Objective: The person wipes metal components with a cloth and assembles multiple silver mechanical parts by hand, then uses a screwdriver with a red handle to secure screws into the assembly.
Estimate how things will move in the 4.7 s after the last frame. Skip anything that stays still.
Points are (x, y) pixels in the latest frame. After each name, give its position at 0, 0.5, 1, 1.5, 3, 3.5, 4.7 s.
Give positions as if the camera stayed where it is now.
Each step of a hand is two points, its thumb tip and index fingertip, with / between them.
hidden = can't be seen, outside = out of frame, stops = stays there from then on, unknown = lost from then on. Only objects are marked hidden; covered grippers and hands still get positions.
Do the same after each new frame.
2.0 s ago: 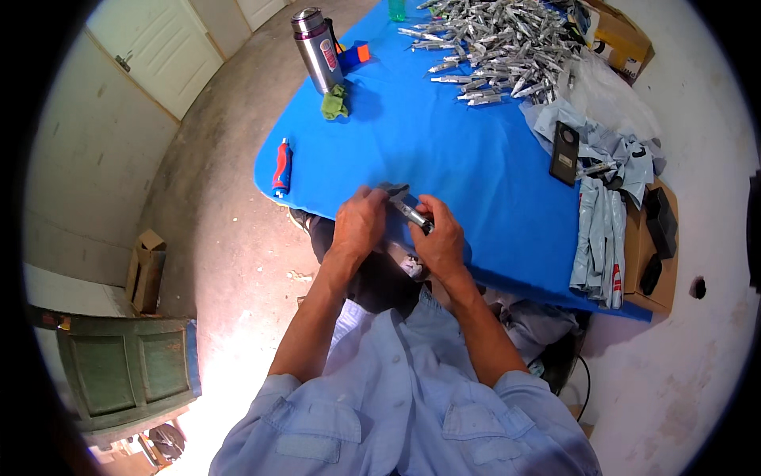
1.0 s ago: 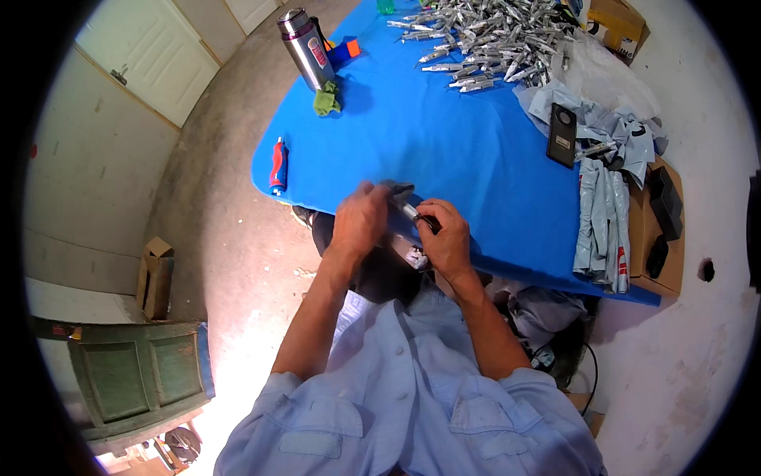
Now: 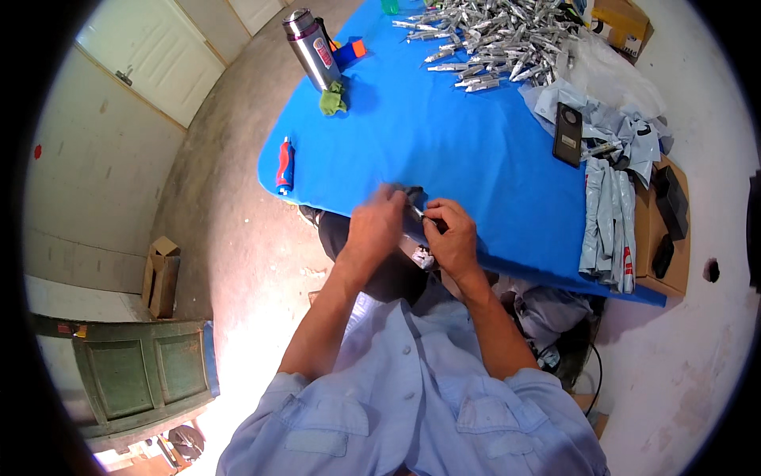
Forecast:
silver metal cylindrical part: (417, 212) (417, 210) (417, 210) (413, 205) (272, 232) hidden hidden
dark grey cloth: (413, 195) (413, 196) (417, 197) (388, 181) (325, 282) (326, 282) (288, 290)
left hand: (397, 205)/(400, 202) (403, 215)/(406, 211) (403, 209)/(406, 204) (380, 195)/(381, 187) (321, 291)/(319, 289) (322, 292)/(322, 291) (278, 291)/(283, 293)
right hand: (427, 220)/(429, 211) (427, 219)/(430, 213) (429, 218)/(430, 212) (433, 216)/(433, 210) (286, 211)/(289, 215) (304, 160)/(308, 157) (369, 179)/(370, 172)

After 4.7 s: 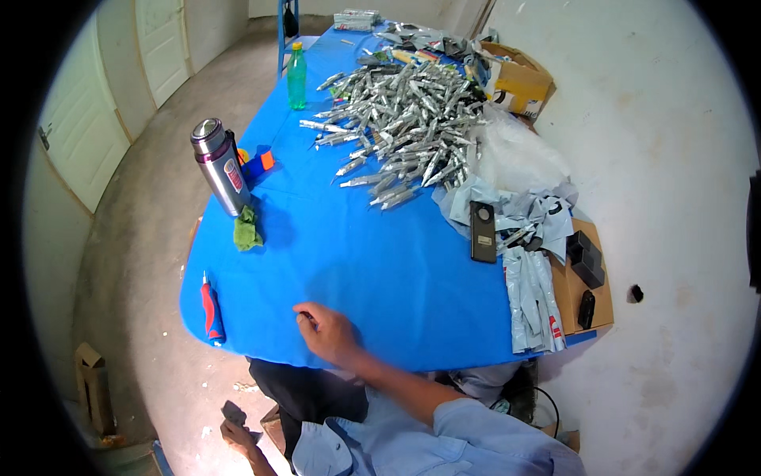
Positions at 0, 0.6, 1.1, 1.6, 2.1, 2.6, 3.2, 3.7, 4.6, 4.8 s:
dark grey cloth: (233, 414) (268, 335) (269, 313) (270, 290) stops
silver metal part with hinged tab: (400, 199) (400, 199) (400, 199) (400, 199) (396, 210) (393, 205) (407, 200) (399, 198) (383, 207) (382, 207)
left hand: (225, 417)/(228, 417) (253, 338)/(253, 340) (307, 268)/(302, 255) (375, 221)/(369, 216) (371, 213)/(368, 214) (366, 206)/(367, 215) (388, 216)/(389, 221) (383, 214)/(379, 213) (370, 203)/(368, 199) (365, 202)/(364, 201)
right hand: (301, 317)/(299, 309) (390, 220)/(389, 213) (403, 217)/(400, 213) (404, 212)/(402, 210) (411, 211)/(414, 209) (389, 210)/(384, 221) (411, 202)/(401, 205) (391, 209)/(395, 202) (383, 218)/(388, 205) (383, 217)/(388, 206)

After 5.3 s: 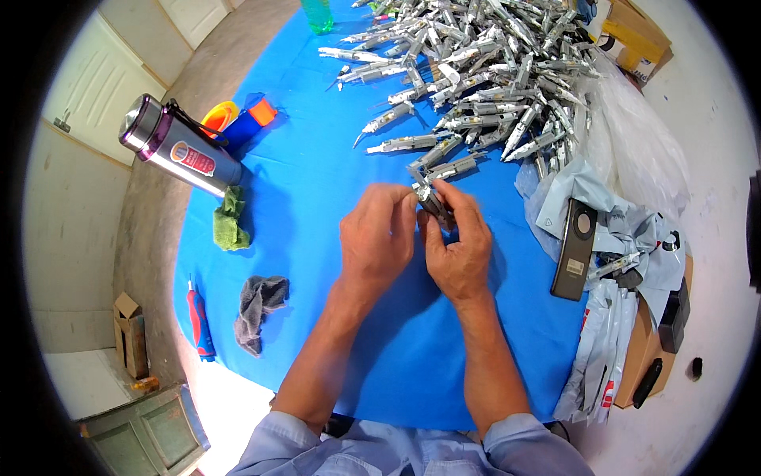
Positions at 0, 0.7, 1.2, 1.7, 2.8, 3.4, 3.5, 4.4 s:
silver metal part with hinged tab: (432, 203) (423, 217) (434, 202) (435, 206) (277, 402) (301, 443) (300, 442) (299, 435)
left hand: (410, 198)/(407, 197) (396, 192)/(394, 194) (413, 206)/(413, 192) (412, 207)/(414, 198) (274, 421)/(258, 417) (292, 446)/(285, 444) (292, 446)/(285, 444) (293, 436)/(288, 435)
right hand: (424, 215)/(435, 185) (420, 223)/(418, 202) (431, 215)/(429, 198) (431, 216)/(430, 197) (284, 409)/(276, 396) (301, 444)/(292, 434) (301, 443)/(293, 434) (301, 434)/(292, 427)

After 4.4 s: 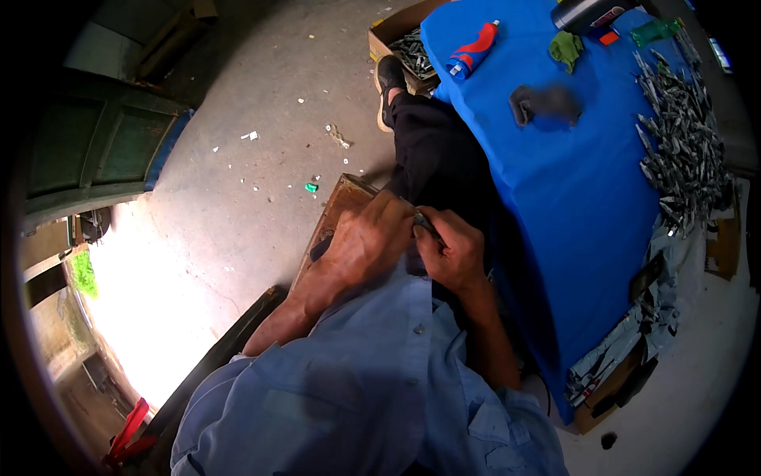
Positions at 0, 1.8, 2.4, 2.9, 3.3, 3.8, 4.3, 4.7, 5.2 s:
silver metal part with hinged tab: (426, 225) (427, 222) (422, 221) (425, 219) (425, 219) (426, 222) (416, 228) (439, 220) (450, 224)
left hand: (406, 222)/(407, 217) (408, 221)/(408, 216) (403, 218)/(406, 212) (405, 219)/(415, 207) (405, 223)/(416, 211) (407, 221)/(416, 213) (381, 189)/(383, 183) (364, 185)/(359, 187) (361, 192)/(362, 187)
right hand: (419, 226)/(420, 212) (425, 225)/(427, 208) (423, 228)/(424, 213) (423, 226)/(425, 210) (422, 227)/(424, 211) (423, 229)/(425, 212) (423, 236)/(423, 222) (434, 232)/(437, 212) (434, 235)/(444, 213)

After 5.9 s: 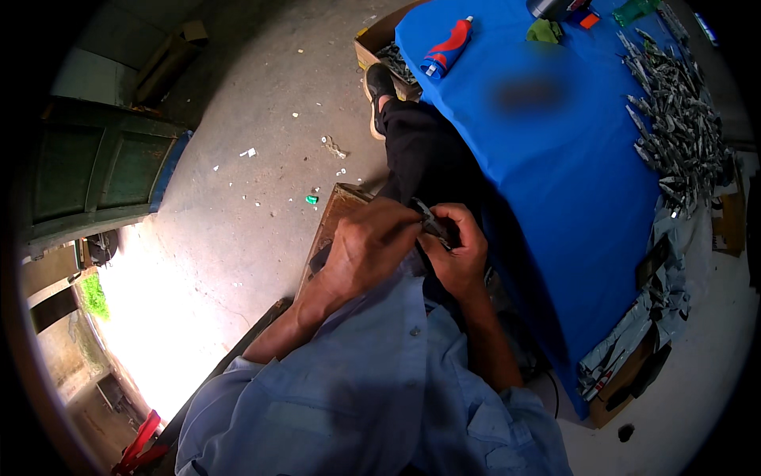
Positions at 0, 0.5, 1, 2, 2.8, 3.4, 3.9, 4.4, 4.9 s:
silver metal part with hinged tab: (435, 226) (440, 219) (442, 221) (566, 199) (581, 177) stops
red and blue screwdriver: (447, 50) (447, 50) (447, 50) (447, 50) (437, 37) (553, 186) (545, 177) stops
left hand: (412, 229)/(415, 216) (420, 223)/(422, 205) (421, 226)/(429, 210) (417, 211)/(415, 197) (434, 48)/(424, 30) (543, 206)/(546, 172) (543, 196)/(538, 168) (541, 202)/(541, 172) (519, 201)/(562, 183)
right hand: (419, 233)/(430, 214) (426, 230)/(436, 208) (428, 235)/(438, 210) (563, 198)/(564, 176) (576, 184)/(578, 168) (577, 185)/(573, 172) (577, 189)/(573, 176) (584, 188)/(564, 173) (583, 188)/(563, 174)

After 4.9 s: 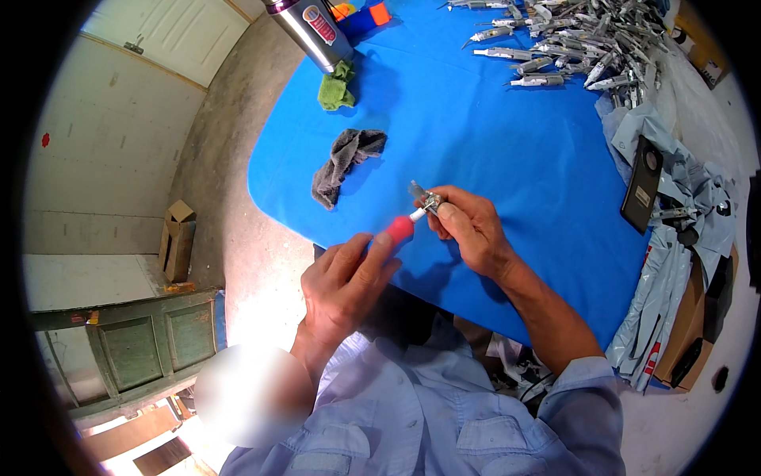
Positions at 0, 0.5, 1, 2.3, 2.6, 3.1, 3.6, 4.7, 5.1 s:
silver metal part with hinged tab: (433, 202) (435, 200) (439, 209) (425, 240) (424, 242) (425, 245) (424, 247) (424, 243) (424, 239)
red and blue screwdriver: (383, 242) (390, 246) (387, 267) (365, 291) (366, 292) (366, 293) (367, 295) (363, 293) (371, 288)
left hand: (387, 266)/(390, 236) (390, 267)/(395, 240) (393, 290)/(379, 256) (372, 311)/(364, 278) (373, 313)/(364, 281) (375, 314)/(366, 282) (376, 317)/(365, 285) (371, 313)/(361, 284) (378, 310)/(367, 277)
right hand: (442, 207)/(418, 208) (438, 200)/(428, 213) (441, 212)/(425, 212) (425, 249)/(420, 237) stops

